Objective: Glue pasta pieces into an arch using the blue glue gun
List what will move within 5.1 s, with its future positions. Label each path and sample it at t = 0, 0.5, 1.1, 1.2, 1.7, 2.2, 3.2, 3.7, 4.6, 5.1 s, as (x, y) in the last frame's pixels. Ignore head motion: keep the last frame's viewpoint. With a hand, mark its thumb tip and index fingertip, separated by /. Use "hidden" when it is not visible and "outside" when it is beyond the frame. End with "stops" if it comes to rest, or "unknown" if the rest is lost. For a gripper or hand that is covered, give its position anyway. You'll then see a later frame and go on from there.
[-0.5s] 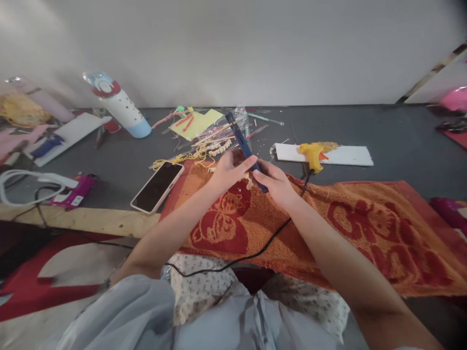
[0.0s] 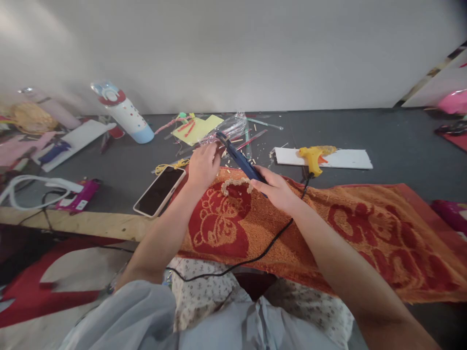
left hand: (218, 151)/(220, 149) (215, 153)/(221, 160) (213, 158)/(217, 165) (212, 157)/(217, 164) (217, 153)/(220, 155) (252, 170)/(251, 164) (240, 162)/(234, 166) (216, 153)/(220, 157) (219, 154)/(221, 155) (220, 152)/(224, 153)

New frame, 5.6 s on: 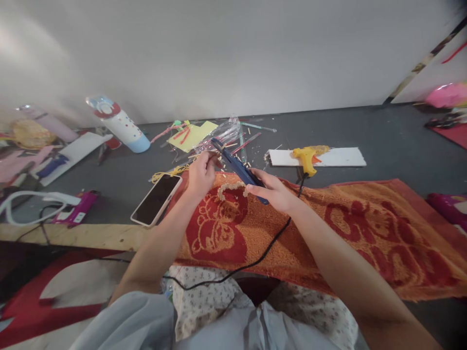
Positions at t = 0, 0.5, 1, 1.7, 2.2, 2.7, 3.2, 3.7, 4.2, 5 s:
left hand: (214, 157)/(219, 158) (214, 157)/(221, 160) (211, 158)/(218, 161) (244, 174)/(244, 164) (245, 175)/(241, 170) (244, 175)/(241, 170) (229, 163)/(227, 166) (208, 163)/(213, 161) (209, 163)/(215, 166) (214, 158)/(218, 168)
right hand: (245, 186)/(241, 176) (245, 185)/(244, 181) (246, 185)/(245, 184) (240, 182)/(233, 175) (240, 185)/(230, 177) (239, 185)/(231, 176) (242, 181)/(238, 177) (240, 186)/(234, 180) (241, 183)/(239, 186) (245, 186)/(242, 182)

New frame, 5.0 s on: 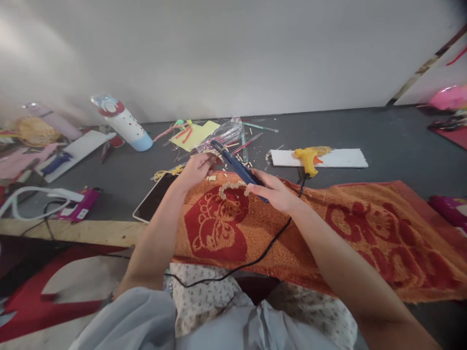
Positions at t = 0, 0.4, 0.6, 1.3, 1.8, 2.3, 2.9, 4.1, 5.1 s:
blue glue gun: (238, 168) (237, 167) (238, 168) (239, 170) (239, 169) (243, 164) (247, 157) (244, 164) (243, 165)
left hand: (216, 157)/(220, 167) (214, 160)/(215, 168) (209, 163)/(213, 169) (212, 163)/(212, 169) (214, 162)/(214, 170) (209, 162)/(208, 167) (220, 163)/(225, 156) (204, 180)/(206, 177) (206, 181)/(209, 175)
right hand: (247, 185)/(244, 181) (246, 183)/(241, 181) (246, 184)/(241, 183) (246, 184)/(242, 182) (247, 183)/(243, 183) (250, 179)/(248, 181) (251, 173)/(249, 176) (249, 178)/(247, 178) (248, 179)/(247, 176)

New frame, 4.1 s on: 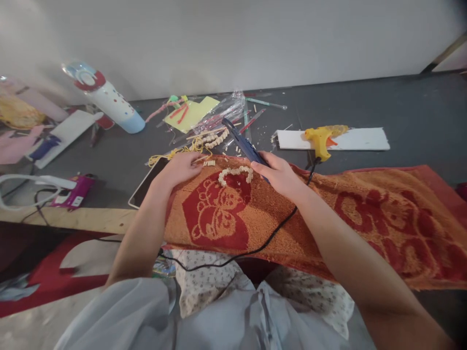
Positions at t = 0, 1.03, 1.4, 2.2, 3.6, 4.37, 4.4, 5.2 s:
blue glue gun: (246, 147) (245, 148) (245, 147) (245, 147) (275, 138) stops
left hand: (201, 166)/(204, 162) (204, 166)/(207, 160) (203, 166)/(204, 163) (203, 165)/(204, 162) (196, 154)/(199, 152) (198, 152)/(201, 154) stops
right hand: (250, 163)/(249, 163) (250, 164)/(249, 161) (250, 163)/(249, 161) (250, 163)/(249, 163) (279, 137)/(272, 149) (275, 135)/(273, 149) (274, 136)/(273, 150) (261, 148)/(268, 155)

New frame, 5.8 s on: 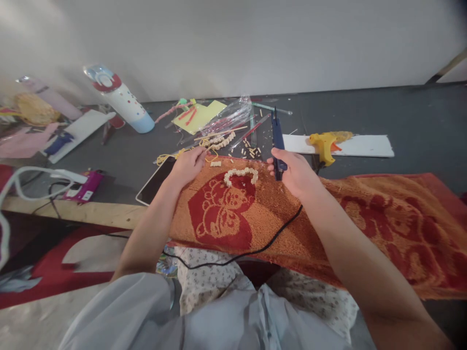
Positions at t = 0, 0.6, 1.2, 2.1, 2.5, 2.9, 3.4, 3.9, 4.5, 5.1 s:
blue glue gun: (277, 142) (276, 143) (275, 143) (271, 145) (271, 146) (270, 146) (270, 145) (271, 144) (252, 154) (239, 164)
left hand: (206, 152)/(209, 157) (205, 156)/(202, 164) (202, 168)/(197, 175) (209, 173)/(202, 181) (209, 173)/(204, 179) (211, 171)/(206, 172) (211, 168)/(206, 168) (210, 166)/(207, 167) (211, 134)/(205, 138) (216, 141)/(209, 144)
right hand: (270, 148)/(273, 157) (269, 149)/(272, 158) (268, 149)/(271, 158) (266, 152)/(269, 159) (267, 152)/(267, 160) (266, 152)/(267, 160) (266, 152)/(267, 159) (267, 151)/(268, 160) (251, 177)/(251, 162) (244, 191)/(241, 162)

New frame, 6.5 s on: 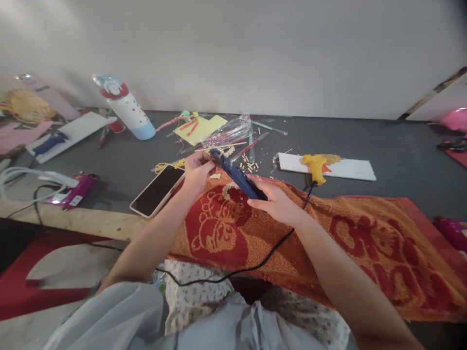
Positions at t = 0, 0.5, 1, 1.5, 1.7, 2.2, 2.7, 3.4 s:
blue glue gun: (238, 177) (239, 178) (240, 179) (239, 179) (240, 177) (246, 163) (242, 167) (241, 168)
left hand: (220, 161)/(212, 165) (221, 163)/(212, 166) (221, 166)/(216, 168) (221, 164)/(215, 167) (219, 161)/(217, 160) (253, 185)/(246, 176) (252, 184)/(251, 172) (251, 184)/(249, 173)
right hand: (246, 201)/(239, 182) (246, 204)/(237, 180) (245, 203)/(238, 179) (245, 202)/(237, 180) (245, 197)/(239, 178) (247, 190)/(240, 174) (243, 195)/(235, 172) (243, 195)/(236, 172)

